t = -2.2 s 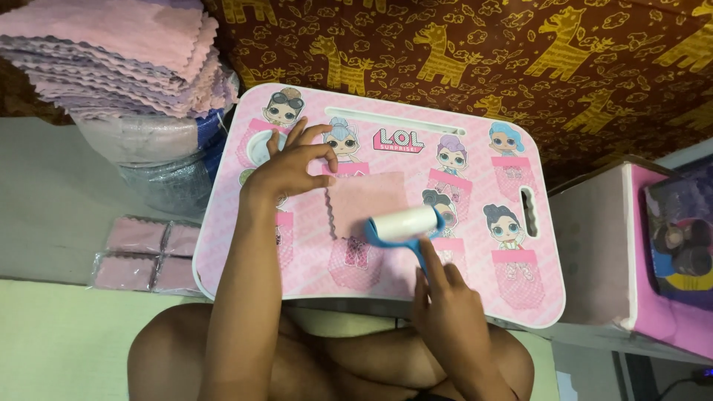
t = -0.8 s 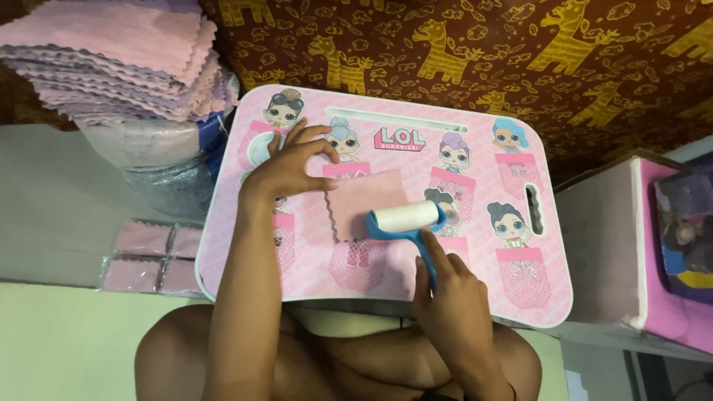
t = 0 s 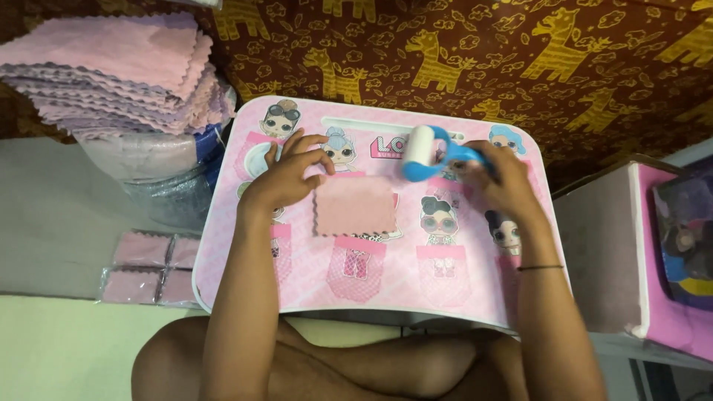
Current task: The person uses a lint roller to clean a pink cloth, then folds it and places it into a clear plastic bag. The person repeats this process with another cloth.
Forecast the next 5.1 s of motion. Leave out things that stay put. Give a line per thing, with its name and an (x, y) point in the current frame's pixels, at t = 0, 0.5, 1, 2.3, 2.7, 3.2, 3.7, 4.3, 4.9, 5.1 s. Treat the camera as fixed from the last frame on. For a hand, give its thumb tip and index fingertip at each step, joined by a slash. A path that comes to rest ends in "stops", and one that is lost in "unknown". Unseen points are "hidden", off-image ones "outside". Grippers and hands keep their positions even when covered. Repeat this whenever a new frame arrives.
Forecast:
blue lint roller with white roll: (432, 154) (450, 158) (459, 152) stops
pink cloth with zigzag edges: (354, 206) (354, 206) (348, 211) (386, 170) (388, 184) (383, 183) (383, 187) (377, 203) (366, 196) (362, 194)
left hand: (323, 181)/(329, 177) (320, 158)/(329, 160) (310, 154)/(326, 152) (362, 178)/(359, 177) (351, 179)/(379, 157) (356, 163)/(364, 173) (366, 180)/(370, 178) (372, 186)/(373, 190) (360, 196)/(349, 184) (355, 213)/(341, 196)
right hand: (474, 167)/(465, 150) (457, 159)/(447, 138) (357, 201)/(357, 187) (408, 169)/(398, 154) (411, 166)/(397, 167) (415, 179)/(392, 178) (424, 181)/(394, 175) (381, 189)/(376, 188) (387, 196)/(386, 182) (382, 216)/(382, 200)

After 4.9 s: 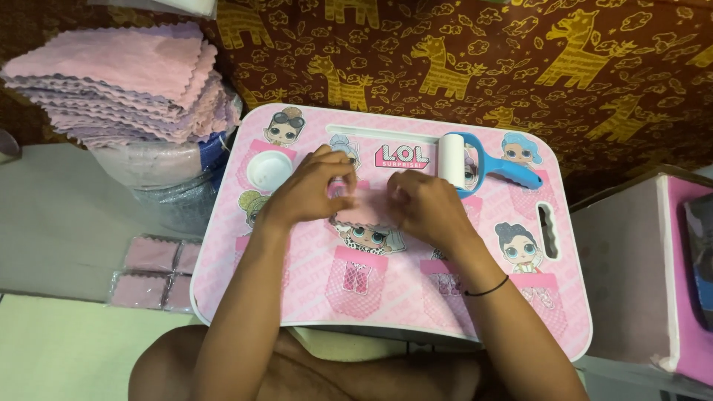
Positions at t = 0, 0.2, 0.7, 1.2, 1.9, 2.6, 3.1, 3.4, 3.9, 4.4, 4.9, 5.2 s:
blue lint roller with white roll: (467, 163) (467, 163) (466, 162) (389, 195) (381, 204) (443, 197) (409, 206) (377, 203) (350, 201) (379, 203) (422, 208) (439, 204)
pink cloth with zigzag edges: (368, 208) (363, 206) (365, 205) (350, 208) (344, 208) (362, 211) (356, 210) (341, 212) (341, 212) (339, 212) (362, 213) (362, 214)
left hand: (360, 209)/(349, 196) (355, 226)/(340, 209) (335, 172)/(303, 177) (342, 192)/(334, 165) (337, 202)/(334, 161) (339, 202)/(334, 162) (338, 202)/(335, 163) (330, 186)/(335, 163) (318, 178)/(334, 162) (332, 201)/(336, 163) (336, 202)/(336, 163) (341, 210)/(337, 165)
right hand: (389, 209)/(388, 194) (383, 230)/(383, 214) (492, 172)/(501, 144) (418, 207)/(417, 194) (401, 190)/(422, 209) (474, 186)/(497, 211) (431, 190)/(453, 205) (397, 188)/(416, 198) (370, 184)/(388, 194) (402, 187)/(418, 205) (447, 192)/(468, 215) (467, 191)/(487, 212)

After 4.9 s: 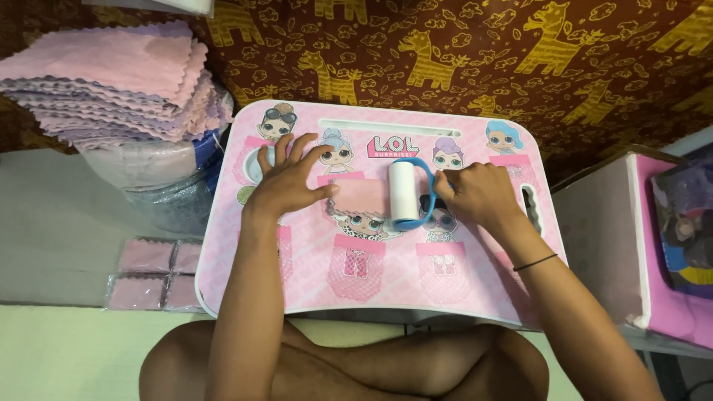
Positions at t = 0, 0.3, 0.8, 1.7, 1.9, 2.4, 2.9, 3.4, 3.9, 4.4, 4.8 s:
blue lint roller with white roll: (416, 193) (432, 188) (374, 190) (419, 192) (427, 181) (432, 145) (387, 200) (382, 193) (378, 222) (357, 201) (379, 224)
pink cloth with zigzag edges: (362, 197) (362, 197) (342, 196) (364, 198) (366, 198) (366, 199) (356, 192) (354, 211) (357, 197) (354, 211) (362, 196)
left hand: (333, 191)/(331, 153) (339, 198)/(332, 155) (337, 218)/(337, 156) (336, 218)/(339, 159) (345, 186)/(342, 173) (339, 194)/(335, 193) (339, 207)/(333, 174) (342, 206)/(334, 171) (337, 198)/(332, 171) (321, 160)/(325, 169) (338, 206)/(334, 172)
right hand: (438, 175)/(459, 197) (458, 174)/(477, 194) (395, 174)/(413, 188) (443, 176)/(461, 201) (449, 168)/(468, 200) (442, 181)/(447, 167) (408, 230)/(412, 206) (402, 223)/(406, 208) (401, 256)/(405, 228) (378, 233)/(383, 213) (403, 257)/(406, 230)

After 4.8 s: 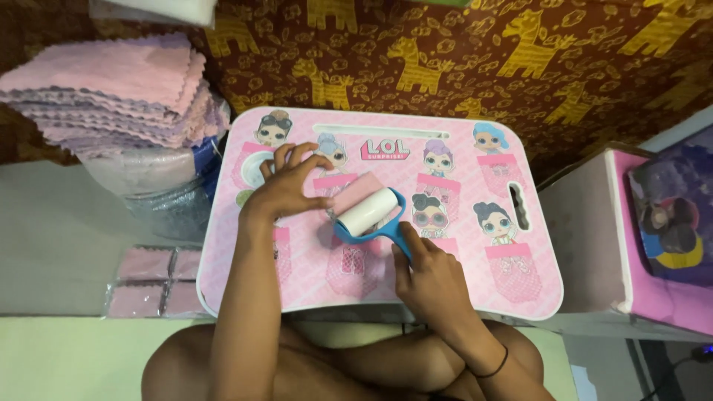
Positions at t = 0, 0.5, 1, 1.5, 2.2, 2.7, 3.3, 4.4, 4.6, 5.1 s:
blue lint roller with white roll: (373, 219) outside outside outside stops
pink cloth with zigzag edges: (356, 194) (362, 205) (363, 204) (359, 200) (364, 200) (389, 202) stops
left hand: (334, 204)/(329, 172) (335, 209)/(335, 175) (334, 207)/(331, 179) (332, 203)/(331, 170) (343, 211)/(324, 168) (343, 201)/(324, 169) (340, 202)/(324, 171) outside/(146, 19) outside (221, 72)/(211, 90)
right hand: (397, 249)/(399, 224) (491, 111)/(523, 53) outside (516, 30)/outside (371, 200)/(379, 182) (382, 185)/(369, 161) (379, 185)/(363, 183) stops

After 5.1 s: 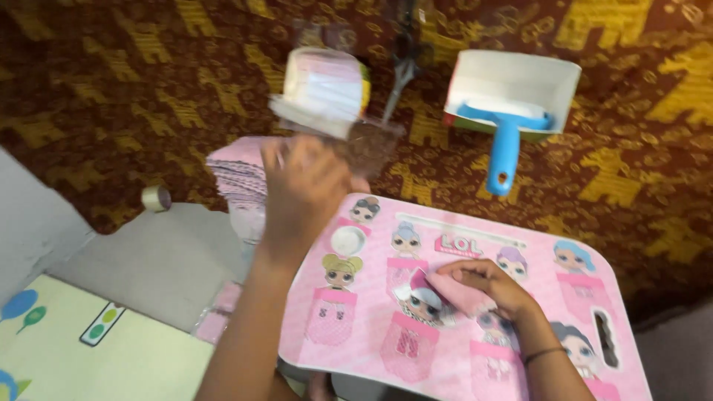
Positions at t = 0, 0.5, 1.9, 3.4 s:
pink cloth with zigzag edges: (459, 292) (483, 280) (466, 259) (457, 279)
small clear plastic bag: (359, 150) (431, 309) (431, 260) (448, 277)
left hand: (351, 167)/(341, 177) (427, 320)/(420, 314) (432, 270)/(422, 249) (446, 267)/(444, 252)
right hand: (453, 273)/(437, 271) (490, 264)/(469, 254) (473, 258)/(495, 223) (459, 263)/(454, 253)

